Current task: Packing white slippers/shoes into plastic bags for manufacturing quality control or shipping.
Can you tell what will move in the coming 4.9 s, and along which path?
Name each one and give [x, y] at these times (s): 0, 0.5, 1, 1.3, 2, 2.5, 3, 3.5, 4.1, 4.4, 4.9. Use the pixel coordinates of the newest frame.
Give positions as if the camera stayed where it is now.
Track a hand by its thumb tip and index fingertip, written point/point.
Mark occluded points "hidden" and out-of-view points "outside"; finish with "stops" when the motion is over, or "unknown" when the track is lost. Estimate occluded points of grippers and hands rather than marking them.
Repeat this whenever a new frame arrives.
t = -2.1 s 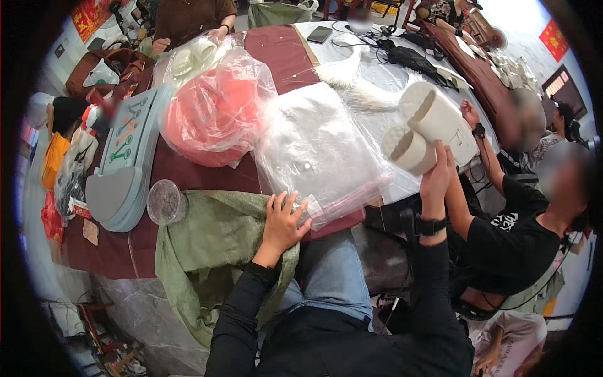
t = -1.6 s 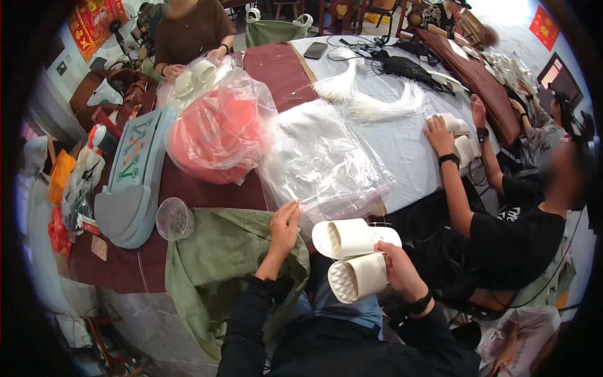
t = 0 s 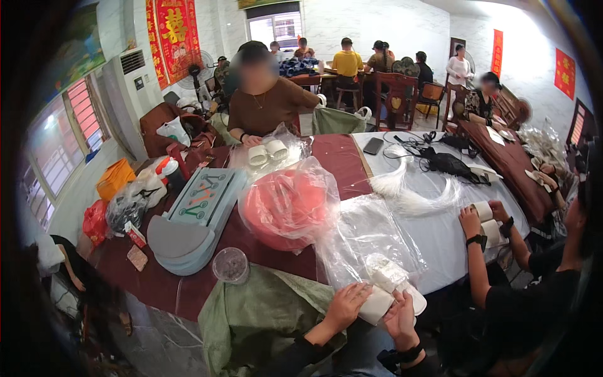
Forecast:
pair of white slippers: [388, 289] [394, 286] [395, 285] [392, 276] [381, 287] [383, 288] [386, 320] [390, 317] [377, 317] [392, 309] [385, 280]
clear plastic bag: [367, 245] [365, 248] [363, 252] [362, 250] [364, 248] [372, 258] [369, 252] [372, 250] [374, 248] [376, 252] [374, 255]
left hand: [361, 301]/[370, 287] [367, 304]/[375, 288] [376, 302]/[382, 285] [383, 305]/[393, 289] [363, 303]/[364, 287] [354, 297]/[353, 281] [351, 289]/[349, 277] [348, 288]/[349, 276] [340, 285]/[338, 274] [351, 302]/[356, 284] [364, 303]/[374, 294]
right hand: [405, 290]/[386, 286] [410, 287]/[395, 281] [409, 275]/[397, 269] [415, 273]/[401, 264] [408, 278]/[394, 271] [401, 289]/[392, 282] [401, 314]/[397, 315] [405, 314]/[400, 314] [390, 313]/[384, 315] [393, 302]/[389, 304] [401, 284]/[391, 274]

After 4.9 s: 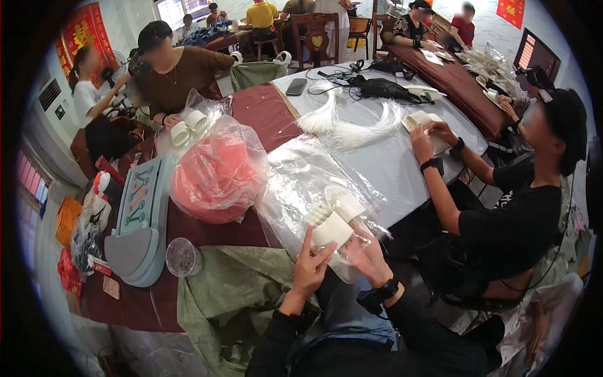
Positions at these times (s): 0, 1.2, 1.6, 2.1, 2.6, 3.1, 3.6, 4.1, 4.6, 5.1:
pair of white slippers: [339, 226] [315, 205] [307, 205] [314, 199] [298, 226] [298, 228] [297, 229] [296, 232] [291, 231] [288, 231]
clear plastic bag: [318, 203] [314, 203] [304, 207] [314, 204] [292, 239] [294, 239] [292, 242] [296, 242] [294, 243] [291, 244]
left hand: [324, 256]/[331, 244] [310, 261]/[320, 255] [286, 220]/[302, 210] [248, 200]/[260, 186] [246, 253]/[255, 251] [249, 258]/[255, 255] [251, 259]/[258, 255] [294, 267]/[298, 259] [305, 265]/[305, 255] [304, 266]/[303, 258]
right hand: [357, 227]/[344, 218] [330, 251]/[323, 236] [360, 240]/[387, 229] [368, 185]/[365, 176] [406, 240]/[398, 242] [414, 257]/[403, 254] [401, 269]/[397, 252] [317, 271]/[328, 254] [316, 263]/[329, 247] [313, 265]/[329, 250]

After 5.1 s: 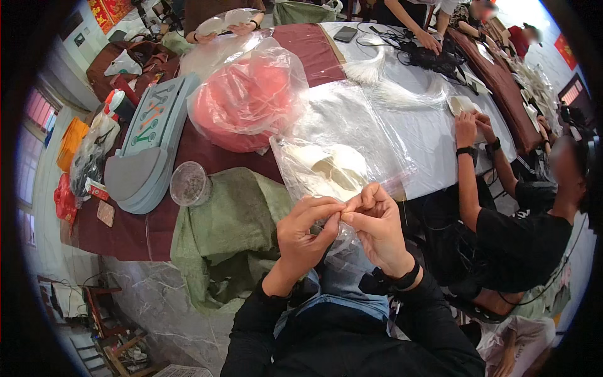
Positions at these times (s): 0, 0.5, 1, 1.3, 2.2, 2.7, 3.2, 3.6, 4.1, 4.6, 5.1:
pair of white slippers: [328, 172] [326, 172] [327, 194] [298, 230] [249, 287] [244, 273] hidden hidden hidden hidden hidden
clear plastic bag: [328, 187] [327, 189] [340, 210] [303, 290] [246, 288] [241, 272] hidden hidden hidden hidden hidden
green woven sack: [229, 238] [229, 238] [229, 238] [229, 238] [229, 238] [229, 238] [229, 238] [229, 238] [229, 238] [232, 244] [196, 259]
left hand: [336, 215]/[339, 206] [335, 211]/[339, 207] [339, 212]/[344, 187] [229, 325]/[186, 321] [214, 296]/[217, 283] [222, 272]/[219, 256] [260, 264]/[240, 239] [249, 264]/[229, 239] [217, 272]/[186, 270] [214, 285]/[216, 280] [121, 307]/[118, 297]
right hand: [348, 217]/[369, 203] [348, 216]/[366, 202] [359, 244]/[389, 201] [378, 219]/[370, 201] [271, 276]/[247, 266] [279, 271]/[253, 257] [276, 265]/[255, 241] [267, 277]/[250, 256] [280, 292]/[257, 278] [282, 283]/[282, 279] [278, 273]/[270, 270]

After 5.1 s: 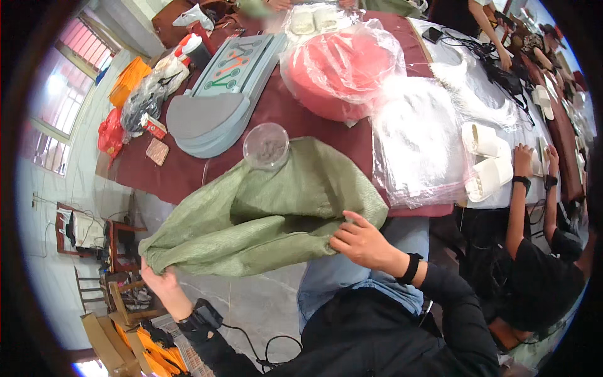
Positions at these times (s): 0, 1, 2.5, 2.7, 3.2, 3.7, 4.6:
pair of white slippers: [487, 160] [487, 160] [482, 168] [479, 161] [485, 166] [435, 245] [435, 241]
green woven sack: [278, 212] [293, 216] [284, 221] stops
left hand: [152, 250]/[151, 239] [257, 185]/[241, 168] [390, 204]/[400, 185] [388, 203]/[394, 185] [391, 197]/[394, 181] [409, 181]/[412, 174] [405, 183]/[409, 174]
right hand: [342, 246]/[336, 241] [338, 235]/[332, 229] [479, 165]/[495, 161] [475, 158]/[487, 152] [495, 167]/[494, 165] [461, 240]/[452, 234] [454, 236]/[449, 238]

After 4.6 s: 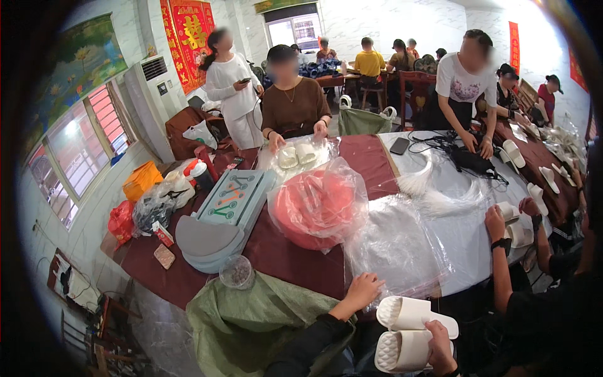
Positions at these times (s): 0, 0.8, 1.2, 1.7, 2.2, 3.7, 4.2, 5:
pair of white slippers: [413, 333] [420, 314] [421, 315] [420, 312] [418, 290] [390, 279] [389, 277] [388, 272]
clear plastic bag: [394, 253] [396, 251] [395, 252] [395, 259] [396, 259] [387, 272] stops
left hand: [380, 291]/[384, 282] [396, 297]/[397, 290] [390, 308]/[395, 295] [393, 304]/[395, 289] [392, 322]/[400, 312] [371, 298]/[374, 298] [368, 296]/[375, 296] [375, 306]/[375, 300]
right hand: [429, 324]/[425, 327] [444, 305]/[428, 300] [445, 307]/[432, 301] [436, 309]/[419, 301] [409, 317]/[419, 288] [390, 299]/[395, 282] [380, 326]/[384, 305] [400, 315]/[407, 298]

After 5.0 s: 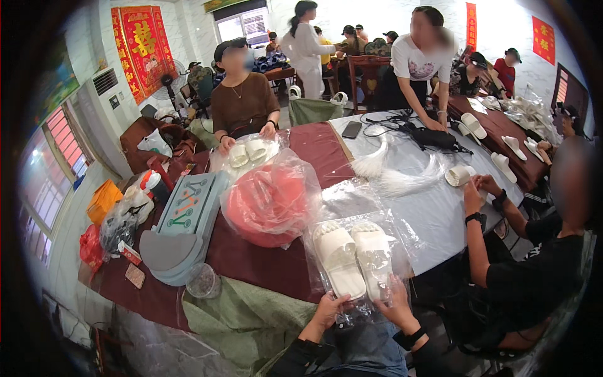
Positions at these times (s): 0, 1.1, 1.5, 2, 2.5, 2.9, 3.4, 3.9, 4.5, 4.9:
pair of white slippers: [354, 259] [354, 256] [355, 256] [355, 259] [358, 261] [355, 264] [352, 265] [348, 265] [349, 265] [343, 266]
clear plastic bag: [356, 259] [356, 257] [356, 256] [355, 259] [357, 263] [354, 266] [352, 267] [348, 268] [349, 267] [343, 266]
left hand: [348, 295]/[348, 288] [343, 298]/[341, 290] [343, 299]/[342, 290] [343, 297]/[345, 287] [340, 304]/[340, 291] [342, 311]/[349, 309] [348, 306]/[362, 311] [353, 311]/[361, 310] [345, 301]/[361, 304] [352, 309]/[359, 310]
right hand: [376, 301]/[380, 283] [378, 297]/[380, 282] [377, 309]/[378, 295] [397, 299]/[407, 278] [405, 289]/[404, 280] [391, 303]/[390, 285] [382, 304]/[375, 291] [379, 308]/[372, 294] [355, 314]/[366, 294] [350, 322]/[360, 297]

